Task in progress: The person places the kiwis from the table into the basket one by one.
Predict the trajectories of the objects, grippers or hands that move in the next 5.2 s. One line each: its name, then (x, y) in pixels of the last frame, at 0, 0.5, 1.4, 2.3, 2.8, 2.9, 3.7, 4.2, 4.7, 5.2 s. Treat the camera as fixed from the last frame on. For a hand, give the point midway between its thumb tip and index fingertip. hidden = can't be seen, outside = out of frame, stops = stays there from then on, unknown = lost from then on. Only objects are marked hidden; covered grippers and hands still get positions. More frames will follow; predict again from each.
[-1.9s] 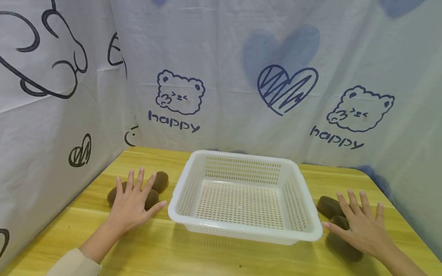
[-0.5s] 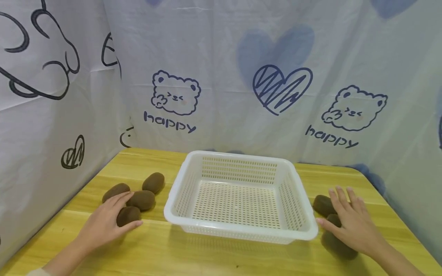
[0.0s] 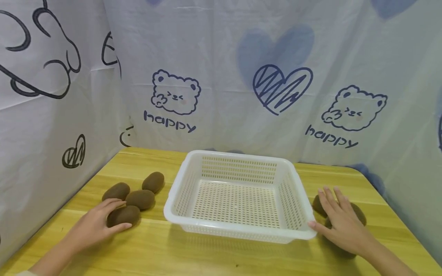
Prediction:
brown kiwi: (124, 217) (124, 218) (125, 218) (136, 196) (147, 188) (151, 187) (182, 185) (203, 191) (214, 204) (213, 211)
left hand: (133, 210) (128, 214) (126, 215) (135, 193) (146, 187) (150, 186) (179, 185) (199, 189) (208, 200) (207, 207)
right hand: (308, 201) (300, 204) (294, 205) stops

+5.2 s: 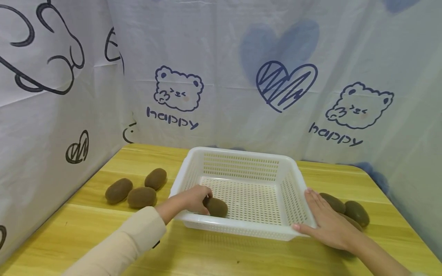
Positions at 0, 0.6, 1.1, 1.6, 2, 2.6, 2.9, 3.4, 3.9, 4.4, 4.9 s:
brown kiwi: (142, 198) (142, 198) (142, 198) (142, 198) (142, 198) (140, 196) (141, 197) (140, 197) (140, 193) (143, 187) (149, 180)
left hand: (209, 203) (211, 192) (193, 174) (160, 181) (148, 185) (143, 191) (143, 192) (142, 194) (142, 191) (145, 185) (150, 178)

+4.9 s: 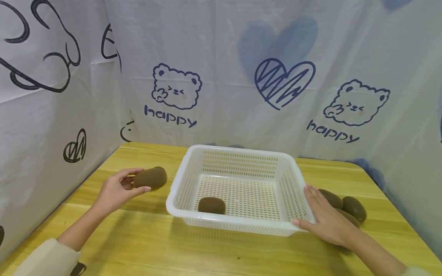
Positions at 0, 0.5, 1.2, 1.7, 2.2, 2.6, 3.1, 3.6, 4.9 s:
brown kiwi: (150, 179) (167, 176) (201, 179) (212, 179) (215, 184) (216, 190) stops
left hand: (150, 177) (165, 174) (197, 176) (209, 176) (212, 181) (211, 183) (214, 175) (209, 164) (165, 162)

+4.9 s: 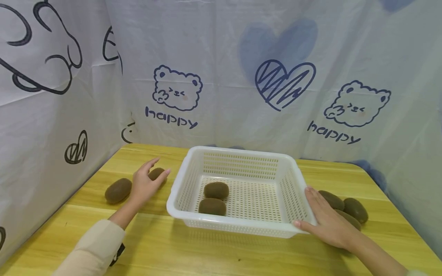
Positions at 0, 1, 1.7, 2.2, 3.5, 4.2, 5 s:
brown kiwi: (156, 176) (155, 177) (155, 178) (155, 178) (157, 169) (164, 167) (189, 173)
left hand: (166, 163) (159, 172) (154, 176) (155, 177) (157, 167) (163, 165) (188, 172)

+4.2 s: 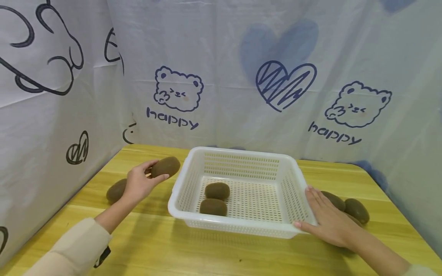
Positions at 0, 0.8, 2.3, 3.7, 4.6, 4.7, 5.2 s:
brown kiwi: (165, 168) (191, 174) (243, 210) (242, 214) stops
left hand: (164, 166) (189, 172) (240, 205) (229, 178) (192, 169) (188, 170) (169, 174)

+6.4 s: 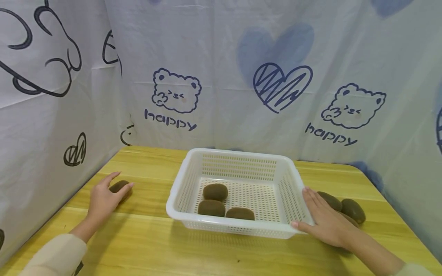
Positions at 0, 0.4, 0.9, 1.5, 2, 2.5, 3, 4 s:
brown kiwi: (119, 189) (119, 192) (119, 191) (118, 191) (119, 191) (124, 189) (129, 184) (147, 178)
left hand: (131, 177) (124, 185) (120, 190) (119, 190) (120, 190) (125, 188) (129, 183) (146, 176)

